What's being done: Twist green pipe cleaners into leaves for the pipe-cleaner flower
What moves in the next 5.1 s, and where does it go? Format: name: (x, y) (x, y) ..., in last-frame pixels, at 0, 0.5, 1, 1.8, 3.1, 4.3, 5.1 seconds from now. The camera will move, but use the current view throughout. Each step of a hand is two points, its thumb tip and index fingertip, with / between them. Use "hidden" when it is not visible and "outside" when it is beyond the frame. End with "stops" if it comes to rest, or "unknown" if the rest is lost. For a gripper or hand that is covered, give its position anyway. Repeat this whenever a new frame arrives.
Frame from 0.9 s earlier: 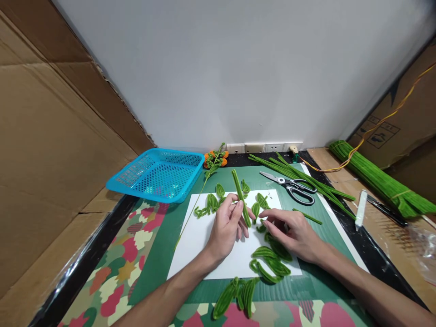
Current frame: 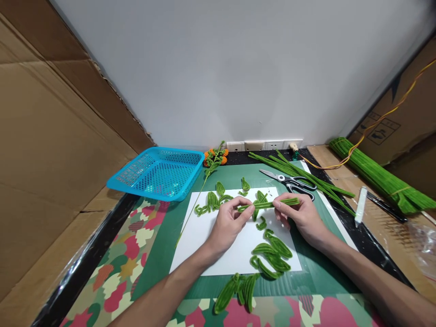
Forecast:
green pipe-cleaner leaf bundle: (266, 205) (266, 207) (266, 210) (264, 211) (260, 202) (265, 214) (263, 216)
left hand: (256, 205)/(253, 209) (255, 204)/(253, 208) (262, 211)/(259, 215) (262, 211)/(259, 218) (261, 205)/(254, 213) (266, 218)/(261, 223) (266, 218)/(260, 223)
right hand: (272, 203)/(273, 209) (269, 209)/(271, 213) (266, 215)/(270, 218) (264, 214)/(266, 219) (273, 200)/(270, 202) (273, 216)/(267, 219) (268, 221)/(265, 223)

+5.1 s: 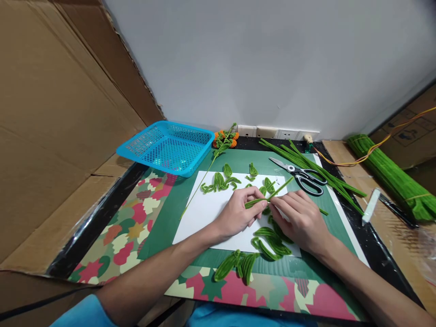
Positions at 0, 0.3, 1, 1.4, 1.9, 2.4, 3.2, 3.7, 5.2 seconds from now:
green pipe-cleaner leaf bundle: (268, 200) (267, 198) (267, 197) (268, 200) (268, 201) (272, 206) (274, 208) (268, 195) (268, 207)
left hand: (271, 202)/(264, 206) (269, 200)/(265, 203) (269, 199)/(263, 202) (271, 202)/(266, 206) (273, 203)/(267, 206) (275, 209)/(271, 209) (273, 211)/(277, 214) (270, 196)/(269, 198) (271, 208)/(267, 210)
right hand: (272, 205)/(269, 207) (270, 209)/(265, 207) (286, 200)/(276, 199) (279, 202)/(273, 201) (279, 205)/(271, 201) (282, 209)/(275, 206) (282, 211)/(273, 204) (281, 207)/(271, 196) (289, 217)/(271, 209)

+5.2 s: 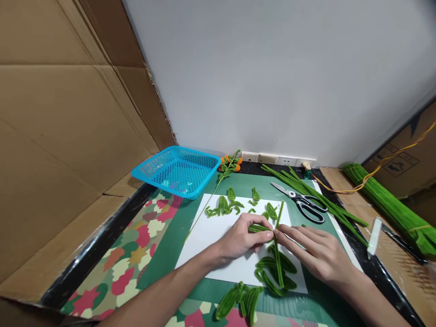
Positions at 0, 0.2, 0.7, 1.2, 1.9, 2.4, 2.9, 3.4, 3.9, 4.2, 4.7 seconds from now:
green pipe-cleaner leaf bundle: (275, 233) (274, 231) (278, 234) (274, 229) (276, 230) (274, 226) (276, 237) (274, 242) (274, 234) (275, 229) (274, 230)
left hand: (277, 233)/(273, 235) (277, 233)/(272, 235) (281, 234)/(276, 237) (277, 233)/(280, 240) (269, 237)/(275, 243) (275, 226)/(275, 236) (280, 239)/(284, 245) (278, 241)/(283, 249) (273, 237)/(279, 244) (276, 231)/(277, 241) (276, 231)/(277, 241)
right hand: (295, 244)/(277, 235) (294, 244)/(277, 233) (289, 240)/(280, 233) (285, 234)/(278, 236) (278, 230)/(279, 248) (293, 234)/(281, 225) (286, 246)/(278, 236) (285, 246)/(275, 243) (275, 232)/(281, 254) (278, 226)/(282, 244) (275, 227)/(286, 249)

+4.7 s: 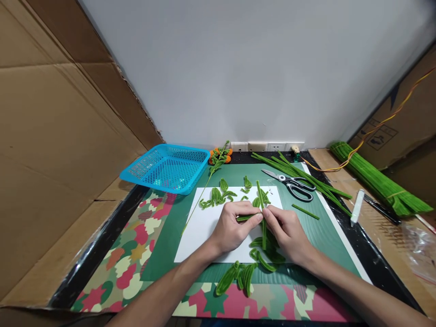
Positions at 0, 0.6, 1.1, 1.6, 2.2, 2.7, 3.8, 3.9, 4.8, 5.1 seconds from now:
green pipe-cleaner leaf bundle: (262, 214) (262, 213) (262, 214) (263, 212) (266, 209) (274, 205) (275, 203) (275, 204) (272, 209) (273, 209)
left hand: (264, 215)/(266, 224) (263, 213)/(266, 223) (263, 214)/(267, 223) (263, 214)/(268, 221) (265, 204)/(263, 213) (262, 204)/(259, 218) (257, 207)/(256, 213) (251, 207)/(255, 214) (258, 213)/(263, 215) (261, 211)/(263, 214)
right hand: (263, 211)/(274, 229) (263, 209)/(272, 226) (261, 209)/(269, 227) (262, 209)/(273, 226) (268, 206)/(272, 224) (273, 202)/(279, 217) (274, 198)/(282, 213) (272, 199)/(280, 214) (268, 203)/(284, 227) (269, 202)/(282, 225)

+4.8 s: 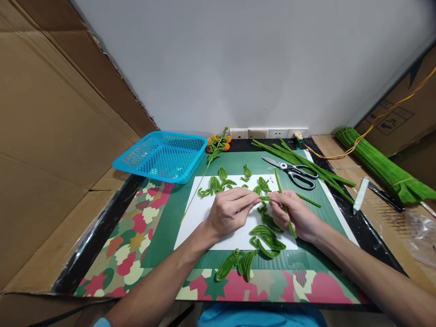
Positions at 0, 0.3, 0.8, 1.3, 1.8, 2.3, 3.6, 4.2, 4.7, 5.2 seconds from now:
green pipe-cleaner leaf bundle: (271, 198) (272, 197) (273, 198) (273, 187) (273, 185) (270, 185) (264, 202) (266, 201) (274, 204) (274, 199)
left hand: (256, 202)/(262, 204) (260, 200)/(262, 203) (262, 193)/(256, 203) (257, 187)/(253, 195) (256, 188)/(253, 193) (265, 194)/(261, 196) (267, 201)/(263, 205) (270, 204)/(266, 212) (279, 214)/(272, 223) (275, 206)/(272, 208)
right hand: (267, 192)/(284, 216) (269, 191)/(281, 214) (265, 197)/(273, 216) (276, 182)/(276, 198) (277, 185)/(274, 185) (276, 179)/(274, 187) (263, 203)/(268, 208) (265, 199)/(270, 206) (269, 194)/(281, 204) (273, 187)/(285, 201)

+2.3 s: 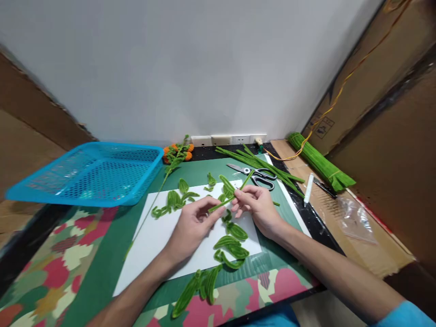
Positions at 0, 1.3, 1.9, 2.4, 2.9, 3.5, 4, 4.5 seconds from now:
green pipe-cleaner leaf bundle: (233, 197) (228, 217) (230, 215) (237, 217) (236, 211) (229, 214) (232, 208) (230, 208)
left hand: (228, 207)/(225, 210) (231, 214)/(229, 218) (234, 217)/(232, 226) (242, 226)/(238, 237) (238, 219)/(236, 221) (236, 220)/(235, 234) (232, 211)/(230, 219) (229, 212)/(225, 217)
right hand: (236, 191)/(238, 199) (225, 218)/(233, 222) (226, 214)/(234, 220) (229, 208)/(244, 216) (232, 201)/(247, 213) (227, 216)/(223, 206) (231, 205)/(235, 208) (232, 205)/(235, 207)

